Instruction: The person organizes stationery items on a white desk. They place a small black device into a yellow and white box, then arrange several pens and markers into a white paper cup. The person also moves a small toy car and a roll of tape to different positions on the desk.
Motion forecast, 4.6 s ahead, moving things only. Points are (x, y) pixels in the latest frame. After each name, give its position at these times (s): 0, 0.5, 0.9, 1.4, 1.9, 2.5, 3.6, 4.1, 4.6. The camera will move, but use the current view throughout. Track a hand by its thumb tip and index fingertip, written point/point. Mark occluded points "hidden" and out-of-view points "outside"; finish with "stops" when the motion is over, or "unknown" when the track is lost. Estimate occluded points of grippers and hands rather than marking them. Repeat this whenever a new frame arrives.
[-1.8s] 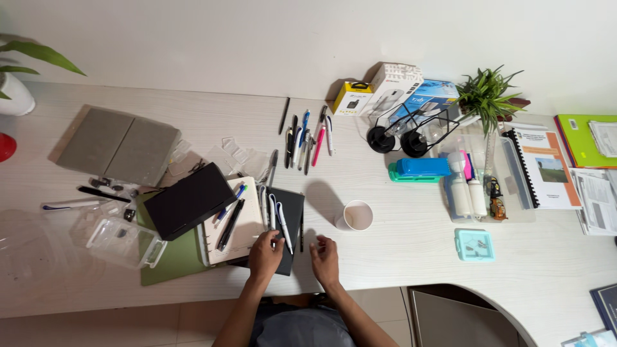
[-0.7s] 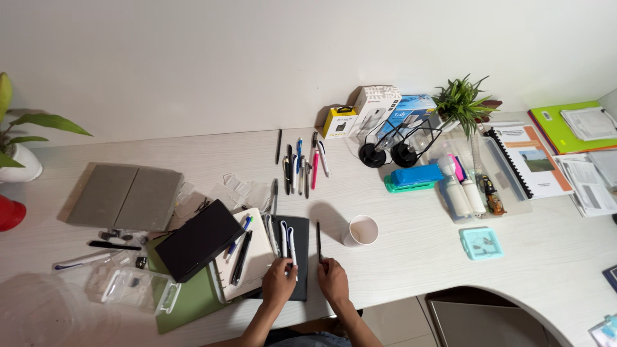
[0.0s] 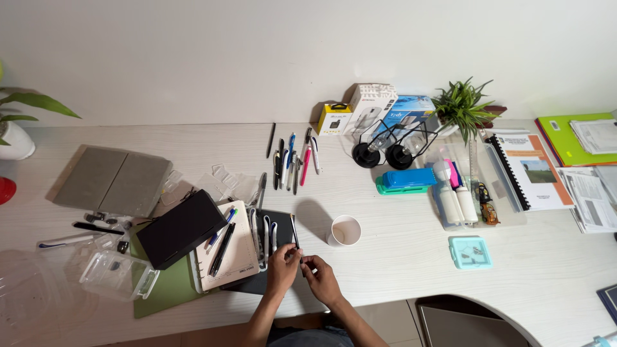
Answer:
black pencil: (295, 236) (299, 237) (302, 244) (313, 235) (311, 225) (322, 221) (334, 222) (336, 223) (344, 225)
left hand: (301, 250)/(295, 246) (304, 247)/(299, 244) (298, 236)/(276, 222) (301, 227)/(281, 215) (305, 223)/(277, 209) (313, 215)/(298, 198) (335, 223)/(334, 219) (332, 230)/(328, 223) (281, 243)/(278, 241)
right hand: (302, 265)/(301, 263) (302, 268)/(302, 265) (315, 263)/(312, 258) (334, 252)/(333, 244) (343, 238)/(344, 235) (335, 234)/(334, 227) (339, 223)/(339, 217) (339, 222)/(340, 216) (345, 224)/(353, 209)

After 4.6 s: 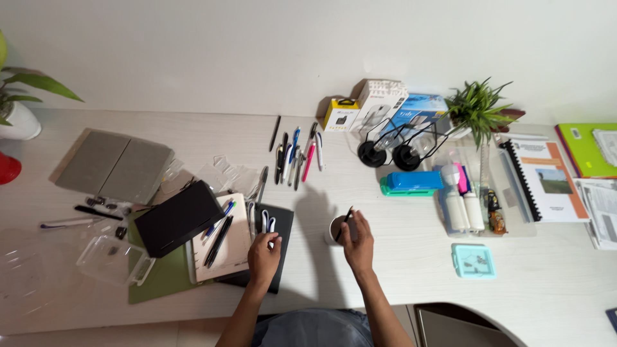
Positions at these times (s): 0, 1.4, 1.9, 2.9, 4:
white pen with blue-trimmed cap: (272, 229) (258, 246) (258, 251) (285, 252) (325, 244)
left hand: (279, 239)/(276, 236) (269, 255)/(268, 253) (275, 244)/(273, 243) (289, 244)/(291, 244) (322, 248)/(322, 243)
right hand: (344, 224)/(353, 209) (272, 257)/(281, 259) (270, 265)/(274, 263) (290, 265)/(292, 264) (336, 233)/(336, 225)

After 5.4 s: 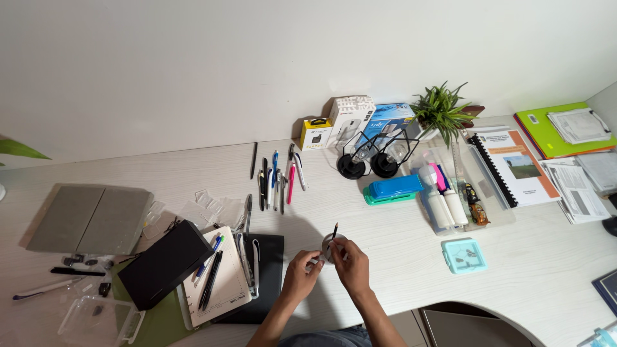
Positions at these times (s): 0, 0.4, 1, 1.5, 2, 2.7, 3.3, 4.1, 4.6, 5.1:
white pen with blue-trimmed cap: (256, 265) (256, 265) (256, 265) (256, 265) (254, 251) (249, 255) (254, 259) (287, 263) (308, 272) (317, 262)
left hand: (323, 262)/(322, 253) (322, 263)/(321, 254) (308, 265)/(304, 258) (280, 265)/(274, 259) (277, 268)/(265, 261) (264, 266)/(259, 263) (268, 273)/(259, 270) (287, 276)/(284, 277) (307, 279)/(311, 280) (312, 281)/(314, 281)
right hand: (331, 246)/(335, 242) (329, 246)/(331, 240) (329, 244)/(331, 233) (328, 244)/(336, 230) (317, 252)/(321, 239) (292, 282)/(292, 274) (273, 281)/(275, 273) (293, 266)/(291, 264) (311, 260)/(314, 242) (320, 254)/(324, 234)

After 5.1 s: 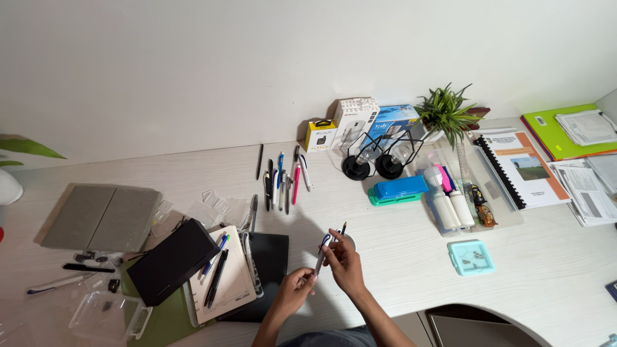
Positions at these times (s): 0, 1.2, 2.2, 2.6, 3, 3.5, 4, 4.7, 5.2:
white pen with blue-trimmed cap: (321, 257) (353, 244) (337, 238) (337, 238) (335, 238) stops
left hand: (317, 277)/(318, 277) (330, 263)/(328, 264) (331, 257)/(325, 249) (331, 256)/(325, 249) (329, 256)/(324, 249) (296, 262)/(289, 254) (267, 268)/(257, 263) (260, 266)/(248, 266) (266, 269)/(259, 266)
right hand: (324, 250)/(329, 230) (363, 238)/(375, 224) (333, 245)/(332, 235) (334, 244)/(333, 231) (333, 245)/(337, 229) (329, 252)/(329, 247) (289, 277)/(285, 270) (278, 286)/(277, 281) (285, 281)/(285, 276)

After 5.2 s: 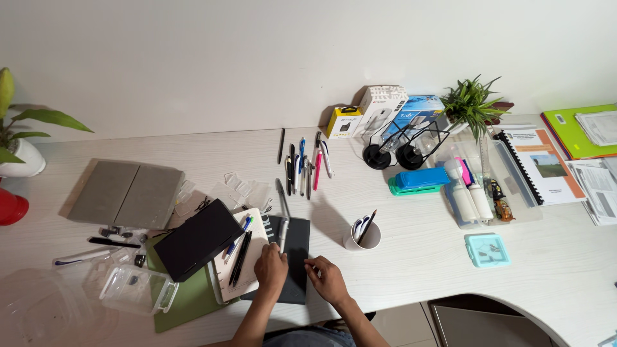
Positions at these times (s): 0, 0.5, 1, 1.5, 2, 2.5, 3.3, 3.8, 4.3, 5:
white pen with dark-trimmed cap: (282, 235) (288, 235) (298, 242) (321, 246) (331, 252) (344, 251) (352, 234) (362, 228) (387, 214) (364, 226)
left hand: (285, 254)/(278, 251) (288, 251)/(283, 254) (295, 255)/(296, 256) (314, 262)/(314, 262) (321, 271)/(317, 265) (330, 272)/(323, 261) (325, 250)/(326, 249) (333, 247)/(332, 243) (335, 240)/(333, 238) (342, 243)/(339, 239)
right hand: (307, 266)/(306, 262) (311, 269)/(310, 265) (314, 263)/(313, 260) (327, 248)/(326, 240) (341, 242)/(341, 231) (356, 237)/(353, 230) (376, 223)/(375, 216) (380, 219)/(383, 210) (401, 210)/(405, 201) (363, 230)/(363, 219)

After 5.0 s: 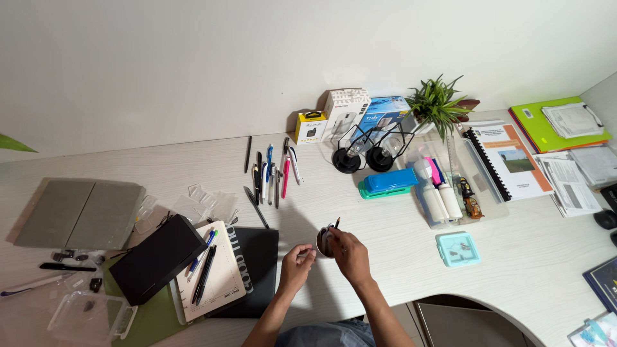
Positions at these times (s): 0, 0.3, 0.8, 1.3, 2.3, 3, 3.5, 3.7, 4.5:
white pen with blue-trimmed cap: (264, 182) (264, 182) (264, 182) (264, 182) (264, 182) (268, 180) (265, 186) (263, 194) (267, 199)
left hand: (314, 252)/(312, 247) (316, 252)/(314, 246) (315, 253)/(311, 246) (269, 259)/(264, 252) (268, 251)/(263, 243) (265, 238)/(260, 234) (263, 235)/(259, 232) (263, 223)/(261, 220) (271, 215)/(266, 219)
right hand: (332, 239)/(332, 228) (328, 238)/(331, 232) (329, 237)/(334, 224) (309, 252)/(309, 244) (270, 222)/(272, 219) (266, 200)/(272, 198) (267, 208)/(271, 211) (267, 216)/(272, 219) (271, 228)/(274, 224)

